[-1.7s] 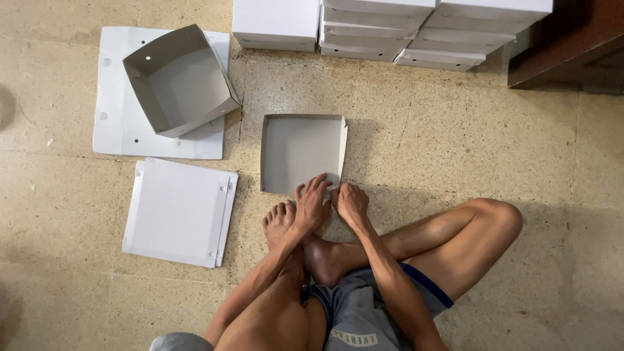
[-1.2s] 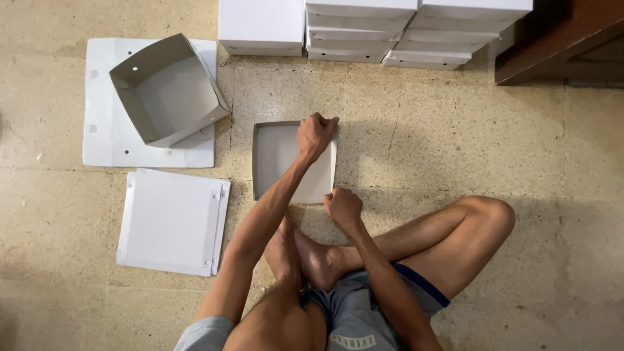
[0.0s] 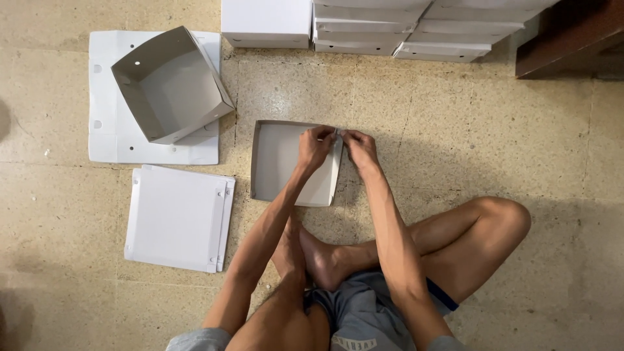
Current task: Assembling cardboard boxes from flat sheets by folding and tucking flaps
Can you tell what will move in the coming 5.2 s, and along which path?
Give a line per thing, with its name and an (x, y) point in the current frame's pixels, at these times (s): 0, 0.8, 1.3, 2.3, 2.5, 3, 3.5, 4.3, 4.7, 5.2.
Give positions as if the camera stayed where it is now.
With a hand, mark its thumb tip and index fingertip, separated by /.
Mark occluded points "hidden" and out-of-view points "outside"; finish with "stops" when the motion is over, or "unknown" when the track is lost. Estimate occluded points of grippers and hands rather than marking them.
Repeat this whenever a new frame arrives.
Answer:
shallow white cardboard box lid: (295, 163) (293, 164) (291, 164) (288, 163) (288, 163) (287, 162) (290, 162) (310, 150) (332, 142) (332, 142)
left hand: (334, 137)/(335, 132) (333, 139)/(334, 134) (335, 139)/(334, 133) (330, 138)/(332, 134) (328, 138)/(331, 135) (331, 140)/(332, 137) (332, 141)/(336, 135) (364, 164)/(362, 162) (368, 179)/(367, 181) (361, 185)/(361, 184)
right hand: (342, 132)/(341, 134) (336, 132)/(336, 133) (334, 135)/(334, 136) (334, 138)/(333, 137) (334, 137)/(333, 138) (333, 136)/(332, 137) (339, 144)/(336, 137) (377, 171)/(366, 163) (375, 188)/(379, 169) (366, 188)/(366, 180)

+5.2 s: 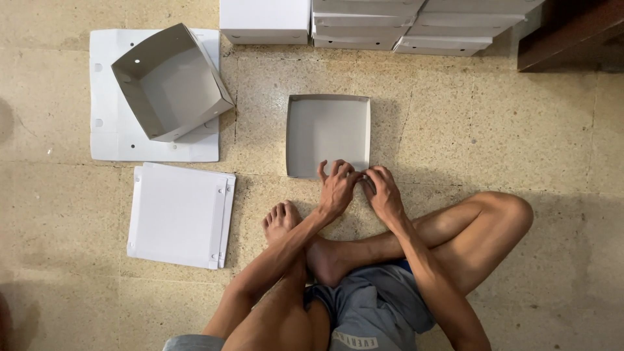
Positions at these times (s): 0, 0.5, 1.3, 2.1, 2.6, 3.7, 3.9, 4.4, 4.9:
shallow white cardboard box lid: (328, 137) (327, 136) (332, 136) (333, 134) (333, 134) (337, 136) stops
left hand: (358, 179)/(358, 179) (315, 176)/(313, 164) (296, 178)/(298, 176) (293, 174)/(298, 173) (294, 174)/(297, 171) (293, 173)/(299, 173) (292, 173)/(298, 174) (297, 170)/(300, 170) (297, 172)/(302, 172)

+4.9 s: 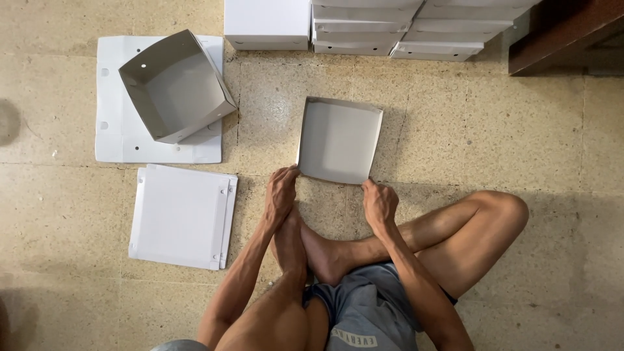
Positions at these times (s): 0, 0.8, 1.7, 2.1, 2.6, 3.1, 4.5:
shallow white cardboard box lid: (339, 140) (326, 143) (329, 142) (327, 143) (328, 145) (329, 144) (333, 136)
left hand: (297, 173)/(302, 173) (295, 175)/(277, 158) (298, 179)/(288, 168) (291, 178)/(287, 187) (291, 177)/(286, 189) (290, 174)/(277, 175) (297, 171)/(276, 151)
right hand: (365, 188)/(363, 189) (338, 196)/(337, 183) (351, 183)/(363, 182) (359, 182)/(367, 189) (361, 184)/(368, 192) (361, 182)/(372, 172) (329, 211)/(327, 192)

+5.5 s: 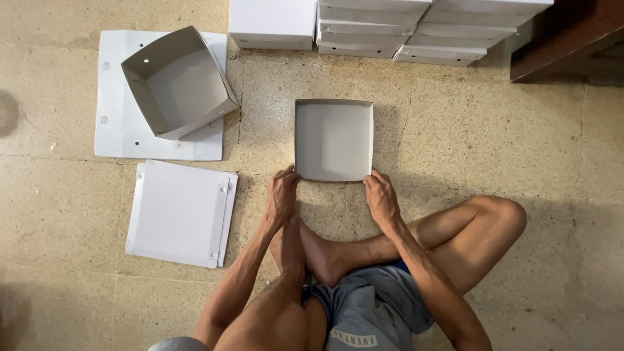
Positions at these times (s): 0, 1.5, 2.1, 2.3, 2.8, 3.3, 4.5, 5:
shallow white cardboard box lid: (333, 140) (325, 137) (328, 144) (329, 143) (373, 153) (413, 168) (402, 188) (374, 169)
deep cardboard box base with holes: (179, 83) (179, 83) (179, 83) (179, 83) (179, 83) (179, 83) (327, 143) (318, 140)
left hand: (301, 178)/(303, 177) (294, 141)/(286, 125) (289, 151)/(288, 134) (287, 148)/(285, 131) (336, 183)/(328, 150) (316, 177)/(314, 165) (336, 187)/(348, 180) (312, 164)/(323, 154)
right hand: (365, 183)/(364, 183) (352, 143)/(361, 136) (367, 146)/(365, 133) (370, 146)/(367, 131) (395, 148)/(367, 132) (398, 142)/(375, 122) (430, 171)/(411, 171) (417, 152)/(412, 145)

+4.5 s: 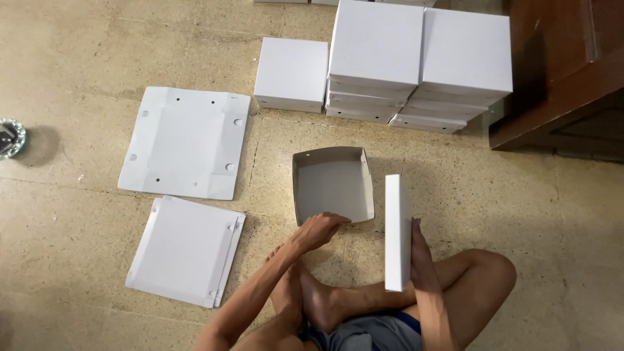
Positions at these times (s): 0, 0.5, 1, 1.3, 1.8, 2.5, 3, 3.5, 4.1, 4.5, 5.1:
shallow white cardboard box lid: (397, 232) (372, 212) (334, 182) (325, 180) (324, 181) (324, 185) (322, 191) (316, 206) stops
left hand: (338, 226)/(348, 221) (319, 200)/(329, 194) (306, 187)/(295, 180) (295, 186)/(289, 178) (295, 189)/(289, 176) (295, 185)/(290, 173) (294, 182)/(287, 171) (302, 168)/(300, 166) (302, 161)/(295, 169) (301, 161)/(294, 167) (312, 193)/(311, 172)
right hand: (421, 216)/(405, 218) (408, 198)/(405, 194) (364, 160)/(362, 161) (354, 163)/(356, 160) (354, 168)/(357, 161) (353, 168)/(358, 163) (357, 180)/(357, 186) (342, 174)/(344, 174) (346, 172)/(346, 179) (347, 173)/(348, 179) (334, 190)/(343, 172)

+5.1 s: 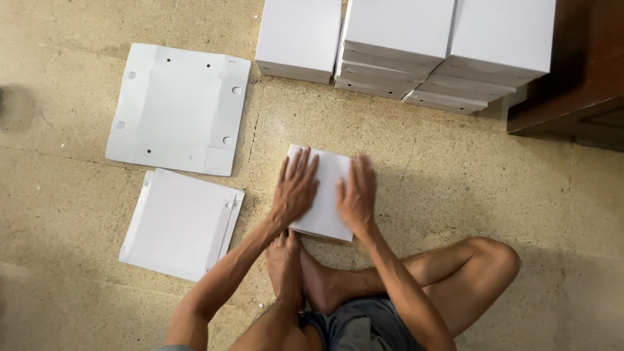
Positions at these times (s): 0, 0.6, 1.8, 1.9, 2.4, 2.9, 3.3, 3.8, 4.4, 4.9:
shallow white cardboard box lid: (321, 193) (323, 197) (327, 204) (327, 204) (316, 156) (307, 64) (312, 38) (311, 35) (307, 23) (307, 23)
left hand: (316, 179)/(315, 156) (309, 193)/(305, 167) (280, 208)/(284, 190) (280, 208)/(286, 190) (265, 164)/(267, 147) (259, 74)/(260, 60) (272, 49)/(272, 33) (272, 44)/(271, 28) (254, 21)/(263, 18) (269, 12)/(270, 6)
right hand: (340, 178)/(350, 158) (344, 188)/(357, 167) (358, 225)/(360, 217) (358, 221)/(360, 216) (345, 191)/(355, 174) (333, 105)/(341, 103) (333, 73)/(342, 74) (336, 81)/(340, 85) (341, 90)/(340, 87) (541, 108)/(525, 100)

